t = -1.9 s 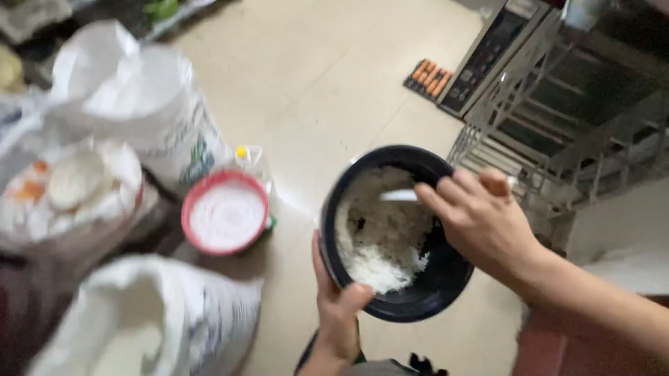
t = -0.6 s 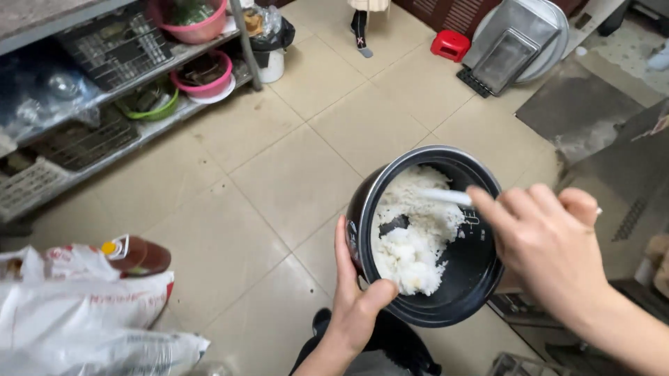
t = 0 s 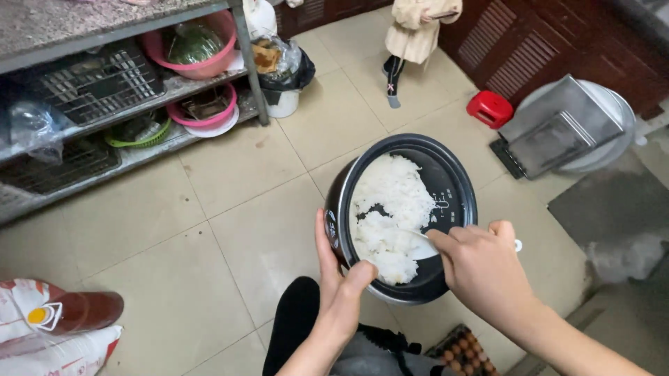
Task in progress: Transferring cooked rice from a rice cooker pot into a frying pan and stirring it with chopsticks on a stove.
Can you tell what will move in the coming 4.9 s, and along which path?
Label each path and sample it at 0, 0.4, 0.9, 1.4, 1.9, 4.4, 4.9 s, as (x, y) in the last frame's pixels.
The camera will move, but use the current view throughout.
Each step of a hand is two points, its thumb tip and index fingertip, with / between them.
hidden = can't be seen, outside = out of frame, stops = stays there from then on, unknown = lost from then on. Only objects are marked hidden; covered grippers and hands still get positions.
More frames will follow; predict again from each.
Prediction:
black rice cooker pot: (402, 218) (379, 50) outside outside outside hidden hidden
white plastic rice paddle: (421, 244) (388, 105) outside outside outside outside outside
left hand: (370, 267)/(321, 212) (357, 65)/(324, 58) outside outside outside unknown
right hand: (451, 247)/(438, 252) (395, 83)/(388, 96) outside outside outside outside outside

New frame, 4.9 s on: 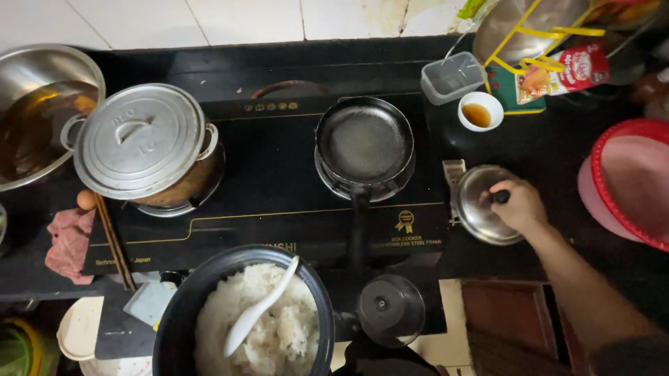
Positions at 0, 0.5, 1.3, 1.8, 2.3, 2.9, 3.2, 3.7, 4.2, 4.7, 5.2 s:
black rice cooker pot: hidden (268, 315) (260, 276) (258, 271) (257, 272) (258, 273) (263, 269) (269, 267) stops
white plastic rice paddle: (260, 308) (260, 308) (274, 241) (293, 288) (277, 290) (288, 246) (278, 258) (278, 269) (278, 280) (281, 263) (285, 245)
small steel lid with black knob: (491, 205) (479, 206) (394, 240) stops
right hand: (492, 204)/(492, 189) (469, 189)/(472, 170) (288, 249)/(281, 242) (307, 280)/(299, 283) (279, 290)/(277, 289) (288, 254)/(285, 252) (296, 270)/(291, 265) (296, 244)/(300, 246) (287, 289)/(296, 292) (291, 280)/(289, 277) (297, 255)/(303, 254)

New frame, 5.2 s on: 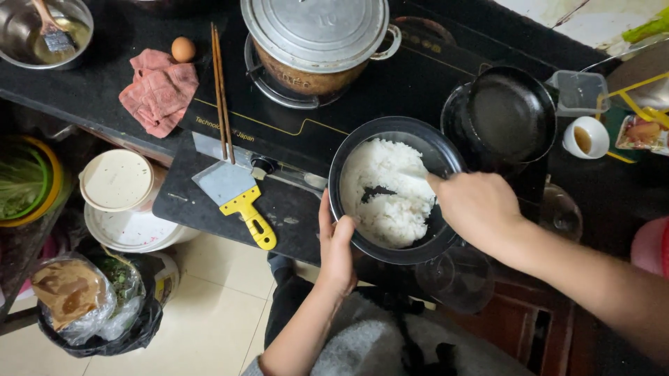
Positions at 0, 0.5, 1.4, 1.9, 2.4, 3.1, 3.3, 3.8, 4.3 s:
white plastic rice paddle: (420, 175) (394, 185) (430, 192) (409, 216) (412, 206) (390, 199) (376, 198) (427, 177) (561, 109)
left hand: (354, 218)/(325, 189) (359, 214)/(329, 185) (354, 213)/(324, 185) (356, 212)/(324, 185) (356, 210)/(327, 184) (352, 198)/(328, 178) (348, 199)/(329, 179) (341, 199)/(331, 179) (345, 204)/(342, 177)
right hand: (446, 189)/(441, 191) (425, 195)/(416, 198) (457, 199)/(450, 205) (433, 216)/(416, 212) (432, 206)/(430, 212) (409, 204)/(400, 197) (392, 203)/(383, 196) (445, 187)/(431, 173) (574, 138)/(577, 113)

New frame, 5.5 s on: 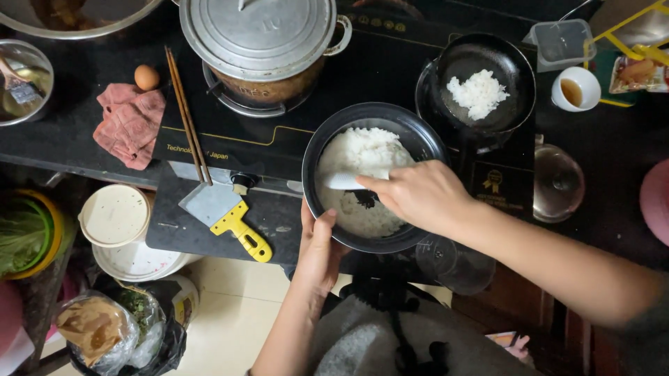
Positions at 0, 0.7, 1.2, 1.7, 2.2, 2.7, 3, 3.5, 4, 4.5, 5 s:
white plastic rice paddle: (350, 181) (357, 143) (345, 178) (367, 205) (360, 158) (374, 201) (391, 195) (387, 206) (366, 215) (376, 192) (369, 204)
left hand: (334, 206)/(310, 186) (333, 204)/(309, 185) (332, 203)/(310, 184) (332, 201)/(311, 182) (331, 200)/(311, 182) (331, 198)/(310, 182) (331, 198)/(311, 181) (331, 199)/(309, 183) (331, 198)/(309, 183) (326, 194)/(309, 183) (324, 193)/(310, 185)
right hand: (380, 187)/(360, 179) (391, 158)/(372, 149) (378, 191)/(359, 183) (391, 211)/(369, 204) (387, 165)/(362, 155) (397, 205)/(375, 200) (419, 195)/(393, 197) (403, 218)/(398, 218) (384, 231)/(378, 232) (397, 197)/(384, 191) (383, 211)/(369, 197)

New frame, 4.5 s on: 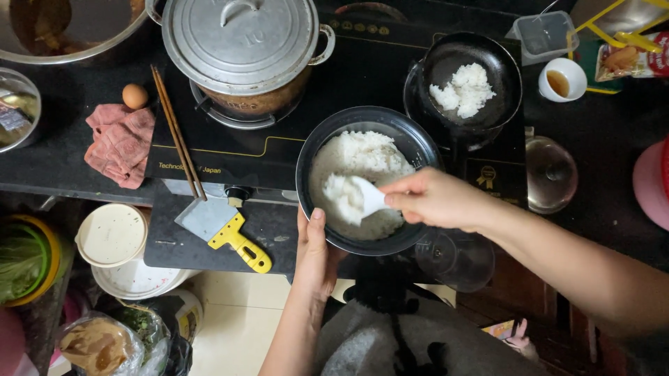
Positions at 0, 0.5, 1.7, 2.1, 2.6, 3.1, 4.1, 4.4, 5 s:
white plastic rice paddle: (368, 196) (362, 209) (528, 77) (529, 66) (486, 79) (490, 75) (472, 109) (474, 74) (385, 171)
left hand: (319, 202)/(302, 191) (316, 201)/(303, 193) (313, 211)/(315, 193) (311, 210)/(314, 193) (310, 211)/(314, 192) (309, 210)/(314, 191) (308, 211)/(324, 192) (307, 210)/(322, 193) (311, 209)/(315, 194)
right hand: (389, 201)/(376, 195) (375, 215)/(362, 202) (542, 106)/(529, 76) (539, 102)/(536, 65) (499, 99)/(490, 79) (508, 95)/(493, 74) (497, 124)/(482, 106) (498, 93)/(483, 75) (417, 190)/(390, 164)

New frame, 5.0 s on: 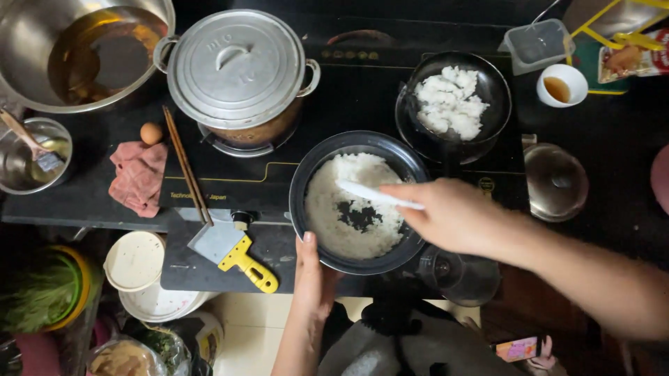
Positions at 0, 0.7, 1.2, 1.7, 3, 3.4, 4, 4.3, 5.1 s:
white plastic rice paddle: (374, 194) (347, 186) (342, 207) (349, 186) (363, 231) (370, 202) (360, 228) (349, 237) (341, 219)
left hand: (308, 234)/(314, 218) (319, 227)/(303, 214) (315, 225)/(299, 212) stops
right hand: (406, 211)/(380, 187) (374, 212)/(361, 193) (367, 230)/(359, 222) (369, 213)/(359, 198) (388, 231)/(366, 227) (390, 222)/(387, 218) (373, 234)/(371, 231) (367, 242)/(357, 240) (355, 231)/(344, 217)

